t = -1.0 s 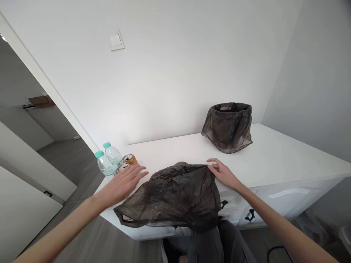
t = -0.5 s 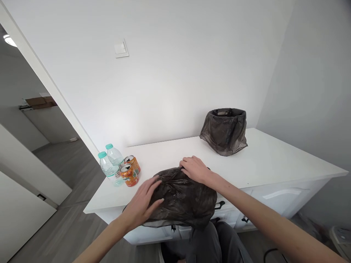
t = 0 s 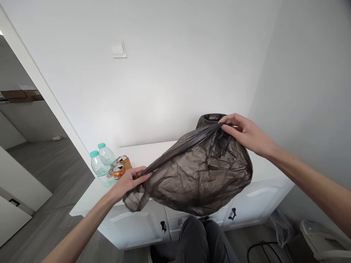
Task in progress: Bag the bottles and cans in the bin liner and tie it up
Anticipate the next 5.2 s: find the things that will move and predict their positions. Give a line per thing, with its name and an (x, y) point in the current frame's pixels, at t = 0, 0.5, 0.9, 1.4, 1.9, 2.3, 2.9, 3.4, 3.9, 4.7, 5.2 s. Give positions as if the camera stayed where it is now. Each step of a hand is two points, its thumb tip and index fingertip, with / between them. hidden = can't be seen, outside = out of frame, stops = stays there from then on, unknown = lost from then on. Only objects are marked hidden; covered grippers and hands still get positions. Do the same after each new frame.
loose dark translucent bin liner: (195, 172) (180, 175) (182, 179) (179, 180) (174, 178) (176, 173) (180, 168) (187, 188) (170, 189) (168, 184) (171, 184)
left hand: (151, 175)/(154, 178) (151, 139)/(154, 131) (181, 173)/(179, 168) (180, 171)/(178, 163) (150, 208)/(162, 191) (153, 163)/(151, 164) (180, 177)/(181, 170) (174, 178)/(174, 170) (171, 205)/(173, 208) (158, 200)/(166, 195) (161, 185)/(167, 172)
right hand: (221, 126)/(220, 124) (221, 154)/(222, 157) (214, 162)/(213, 164) (193, 177)/(193, 166) (208, 192)/(201, 176) (213, 179)/(208, 176) (212, 178)/(213, 173) (212, 206)/(205, 191) (169, 167)/(169, 165) (180, 201)/(174, 177) (176, 180)/(178, 180)

